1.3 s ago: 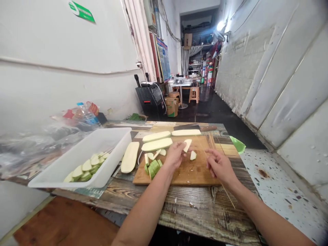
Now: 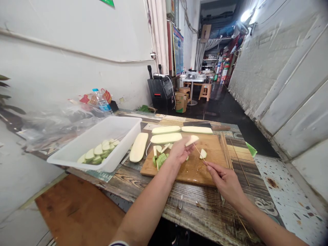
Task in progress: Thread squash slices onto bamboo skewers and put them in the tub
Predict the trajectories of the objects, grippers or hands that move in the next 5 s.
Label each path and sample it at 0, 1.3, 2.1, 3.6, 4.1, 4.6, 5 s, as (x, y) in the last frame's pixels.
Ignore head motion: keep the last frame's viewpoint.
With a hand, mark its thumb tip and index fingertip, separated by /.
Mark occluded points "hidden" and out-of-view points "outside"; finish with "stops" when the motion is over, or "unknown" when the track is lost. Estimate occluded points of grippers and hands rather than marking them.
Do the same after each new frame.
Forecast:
right hand: (208, 167)/(202, 163) (207, 162)/(203, 166) (206, 166)/(200, 167) (206, 164)/(201, 166) (204, 163)/(199, 163) (204, 164)/(199, 163) (205, 160)/(200, 162)

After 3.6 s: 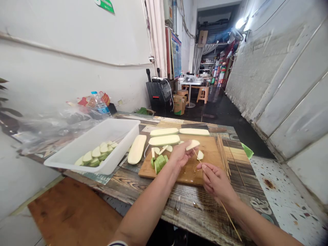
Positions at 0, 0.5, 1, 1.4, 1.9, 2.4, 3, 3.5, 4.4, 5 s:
bamboo skewer: (214, 188) (212, 183) (211, 183) (215, 182) (213, 185) (209, 177) (213, 172) (214, 171) (207, 178) (207, 178)
half-moon squash slice: (193, 145) (192, 144) (193, 144) (193, 144) (198, 147) (196, 147) (207, 151) (209, 152) (200, 165) (200, 166)
half-moon squash slice: hidden hidden hidden hidden hidden hidden (179, 155) (186, 158) (181, 140) (180, 140)
left hand: (191, 141)/(193, 142) (191, 141)/(192, 141) (192, 140)/(193, 141) (192, 140)/(193, 141) (196, 144)/(198, 144) (196, 143)/(197, 144) (203, 147)/(205, 147) (183, 162)/(182, 157) (179, 138)/(181, 137) (179, 138)/(181, 137)
right hand: (202, 164)/(198, 167) (200, 163)/(196, 164) (201, 165)/(196, 164) (201, 161)/(197, 163) (202, 162)/(197, 162) (201, 159)/(197, 163) (208, 157)/(203, 159) (208, 158)/(204, 161) (203, 173)/(197, 174) (202, 173)/(196, 176)

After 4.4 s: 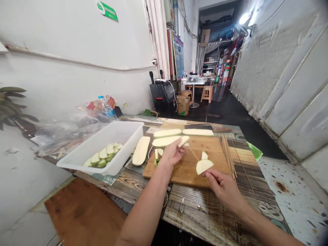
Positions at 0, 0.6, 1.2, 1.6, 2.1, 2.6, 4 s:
bamboo skewer: (211, 180) (211, 181) (211, 181) (213, 180) (212, 179) (211, 174) (217, 170)
half-moon squash slice: (204, 166) (203, 168) (202, 167) (201, 164) (203, 164) (204, 160) (213, 155)
half-moon squash slice: (183, 141) (183, 141) (185, 143) (186, 142) (187, 143) (192, 146) (208, 147)
left hand: (182, 139)/(184, 138) (182, 139)/(184, 138) (185, 140)/(187, 139) (184, 139)/(187, 139) (186, 140)/(186, 139) (190, 142)/(192, 142) (174, 146)/(171, 147)
right hand: (207, 174)/(201, 176) (206, 175)/(200, 178) (204, 172)/(201, 179) (206, 170)/(201, 173) (206, 171)/(202, 176) (205, 165)/(201, 169) (214, 161)/(209, 163)

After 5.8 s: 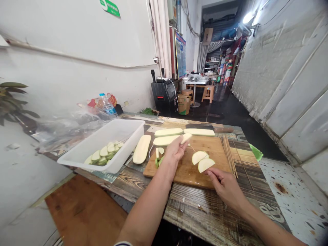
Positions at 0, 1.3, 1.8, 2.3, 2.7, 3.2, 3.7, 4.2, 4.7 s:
bamboo skewer: (210, 174) (210, 174) (210, 172) (209, 172) (209, 171) (210, 171) (210, 170) (210, 169) (213, 165)
half-moon squash slice: (206, 165) (206, 166) (207, 164) (206, 164) (205, 163) (206, 163) (206, 162) (206, 159) (210, 157)
half-moon squash slice: (199, 157) (199, 157) (200, 156) (199, 156) (199, 155) (200, 155) (200, 155) (199, 152) (204, 150)
half-moon squash slice: (186, 138) (187, 139) (190, 139) (189, 140) (189, 141) (190, 142) (191, 143) (195, 145) (201, 142)
left hand: (183, 137)/(181, 134) (183, 137)/(183, 135) (187, 138)/(187, 136) (186, 137)/(186, 136) (186, 138)/(187, 138) (188, 140)/(188, 139) (188, 141)/(189, 140) (192, 142)/(193, 142) (181, 139)/(178, 133)
right hand: (208, 172)/(202, 173) (208, 174)/(202, 174) (209, 171)/(203, 173) (209, 173)/(203, 175) (208, 168)/(204, 172) (209, 171)/(205, 175) (207, 168)/(203, 172) (207, 165)/(202, 168) (212, 164)/(206, 164)

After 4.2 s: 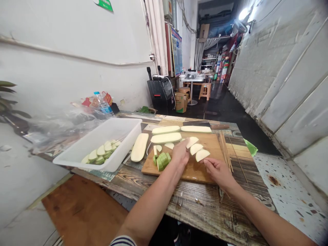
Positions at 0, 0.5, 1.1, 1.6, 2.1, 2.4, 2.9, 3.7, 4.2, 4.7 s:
half-moon squash slice: (196, 148) (201, 146) (203, 145) (198, 149) (196, 153) (196, 152) (196, 152) (196, 151) (199, 145) (200, 144)
half-moon squash slice: (192, 142) (197, 139) (199, 138) (193, 141) (190, 145) (191, 145) (190, 145) (192, 144) (195, 138) (197, 137)
half-moon squash slice: hidden hidden (177, 155) (184, 131) (183, 134) (183, 135) (184, 135) (187, 136) (191, 131) (194, 130)
left hand: (189, 139)/(190, 139) (178, 136)/(175, 130) (176, 155)/(174, 156) (182, 131)/(186, 131) (180, 133)/(183, 133) (180, 134)/(183, 134) (182, 134)/(183, 134) (185, 133)/(188, 133) (193, 134)/(197, 135) (204, 144)/(205, 146)
right hand: (204, 161)/(199, 164) (208, 159)/(203, 160) (209, 159)/(204, 160) (207, 165)/(201, 164) (205, 167)/(199, 168) (205, 166)/(200, 169) (205, 166)/(201, 172) (205, 166)/(199, 167) (206, 159)/(201, 161) (205, 160)/(200, 163)

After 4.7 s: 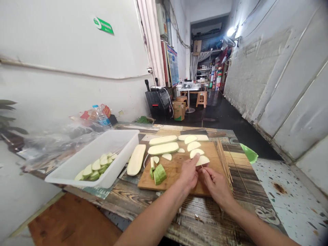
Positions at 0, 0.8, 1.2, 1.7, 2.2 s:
half-moon squash slice: (202, 161) (199, 164) stops
half-moon squash slice: (196, 153) (194, 154) (194, 155) (193, 159) (193, 159)
half-moon squash slice: (193, 146) (189, 147) (189, 148) stops
half-moon squash slice: (190, 139) (185, 141) (185, 142) (184, 142) (183, 143)
left hand: (200, 153)/(202, 155) (190, 148)/(194, 149) (192, 149)/(196, 150) (185, 146)/(188, 145) unknown
right hand: (203, 170)/(197, 173) (201, 172)/(198, 180) stops

